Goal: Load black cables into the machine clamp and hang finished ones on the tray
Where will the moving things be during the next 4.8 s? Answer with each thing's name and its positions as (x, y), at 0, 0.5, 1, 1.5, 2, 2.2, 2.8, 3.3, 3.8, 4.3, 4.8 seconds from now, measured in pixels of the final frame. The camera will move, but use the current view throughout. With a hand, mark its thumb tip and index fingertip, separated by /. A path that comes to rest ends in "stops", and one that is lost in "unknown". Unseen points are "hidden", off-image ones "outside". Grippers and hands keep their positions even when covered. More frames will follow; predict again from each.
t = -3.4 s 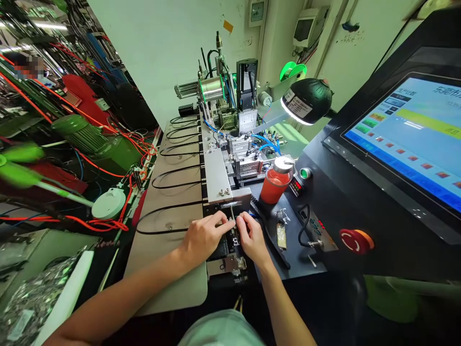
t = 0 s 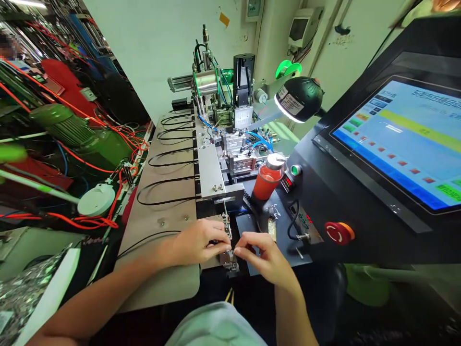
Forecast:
black cable: (128, 250) (122, 266) (123, 254) (123, 253) (123, 252) (123, 253) (124, 252) (125, 251) (123, 251) (123, 248) (118, 253)
left hand: (230, 245)/(228, 252) (233, 233)/(234, 241) (220, 217)/(220, 227) (219, 216)/(220, 227) (219, 216)/(221, 227) (219, 215)/(221, 227) (219, 215)/(220, 227) (219, 216)/(219, 227) (220, 216)/(220, 227) (219, 219)/(224, 218) (217, 224)/(223, 222)
right hand: (233, 245)/(238, 258) (239, 233)/(236, 243) (251, 224)/(249, 234) (247, 223)/(246, 234) (242, 224)/(239, 234) (241, 224)/(240, 235) (241, 224)/(240, 235) (241, 224)/(241, 236) (237, 218)/(237, 231) (231, 213)/(234, 226) (230, 212)/(234, 225)

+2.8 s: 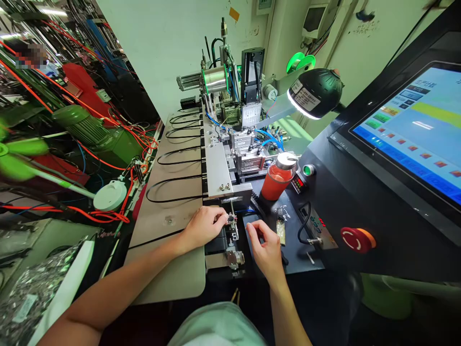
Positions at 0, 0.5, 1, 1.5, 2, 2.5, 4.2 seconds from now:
left hand: (227, 215)/(227, 227) (226, 215)/(226, 227) (227, 215)/(227, 226) (226, 219)/(231, 217) (224, 224)/(230, 221) (219, 219)/(220, 222) (154, 185)/(174, 192)
right hand: (249, 224)/(247, 236) (249, 225)/(248, 236) (245, 218)/(244, 231) (238, 212)/(242, 226) (237, 212)/(241, 225) (245, 220)/(234, 218) (260, 235)/(251, 242)

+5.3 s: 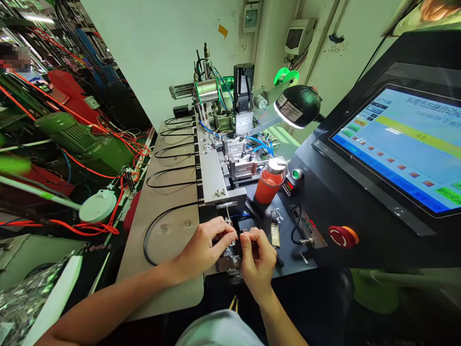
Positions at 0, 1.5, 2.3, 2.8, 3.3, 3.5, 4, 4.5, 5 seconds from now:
black cable: (145, 240) (131, 230) (132, 235) (141, 207) stops
black cable: hidden hidden hidden (62, 280) (84, 274) (94, 270) (129, 259) (114, 268) (114, 267)
left hand: (235, 232)/(236, 240) (220, 227)/(230, 228) (218, 226)/(218, 230) (93, 219)/(95, 225) (54, 220)/(66, 219) (139, 190)/(149, 194) (232, 235)/(233, 240) (237, 232)/(235, 243) (223, 221)/(224, 232)
right hand: (244, 235)/(241, 243) (234, 217)/(236, 230) (254, 227)/(245, 229) unknown

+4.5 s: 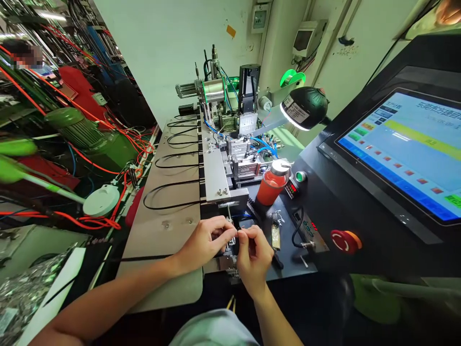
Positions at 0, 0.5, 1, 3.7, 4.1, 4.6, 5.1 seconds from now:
black cable: (117, 260) (116, 260) (121, 256) (140, 210) hidden hidden hidden
left hand: (238, 232)/(235, 242) (224, 220)/(224, 231) (225, 220)/(226, 230) (144, 194)/(155, 194) (235, 230)/(236, 235) (232, 233)/(231, 240) (229, 226)/(229, 235)
right hand: (241, 233)/(238, 242) (252, 226)/(249, 237) (239, 218)/(241, 233) (259, 236)/(255, 232) (245, 235)/(241, 235) (241, 234)/(240, 244) (241, 230)/(238, 238)

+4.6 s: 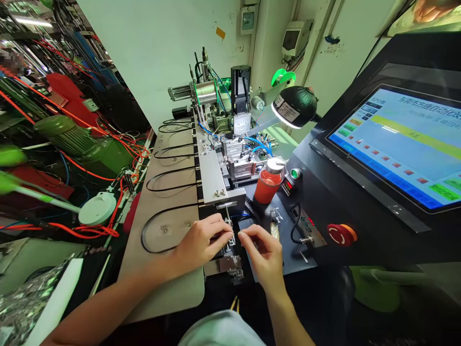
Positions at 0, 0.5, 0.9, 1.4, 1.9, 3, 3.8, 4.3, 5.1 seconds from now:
black cable: (142, 237) (141, 242) (132, 226) (144, 241) (139, 238) stops
left hand: (231, 233)/(231, 240) (228, 227)/(228, 235) (228, 237)/(229, 244) (231, 230)/(230, 240) (222, 223)/(222, 232) stops
right hand: (240, 234)/(239, 244) (241, 230)/(237, 238) (233, 237)/(240, 251) (239, 231)/(238, 242) (249, 226)/(248, 235) (238, 223)/(233, 227) (238, 218)/(237, 231) (239, 228)/(231, 227) (233, 216)/(237, 230)

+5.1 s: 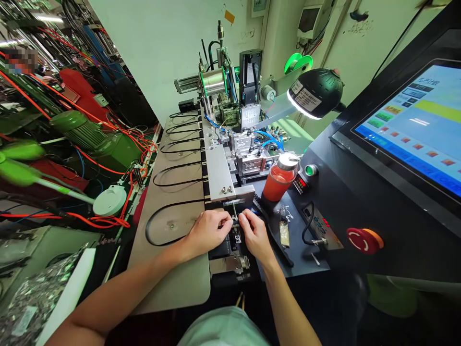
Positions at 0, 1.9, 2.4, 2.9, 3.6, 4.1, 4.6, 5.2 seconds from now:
black cable: (146, 231) (149, 203) stops
black cable: hidden hidden (77, 305) (95, 276) (156, 257) (143, 269) (136, 260) (134, 266)
left hand: (230, 220)/(230, 229) (97, 253)/(91, 253) (88, 264)/(85, 265) (101, 211)/(115, 211) (240, 239)/(241, 245) (246, 230)/(243, 242) (230, 218)/(230, 230) (231, 218)/(231, 228)

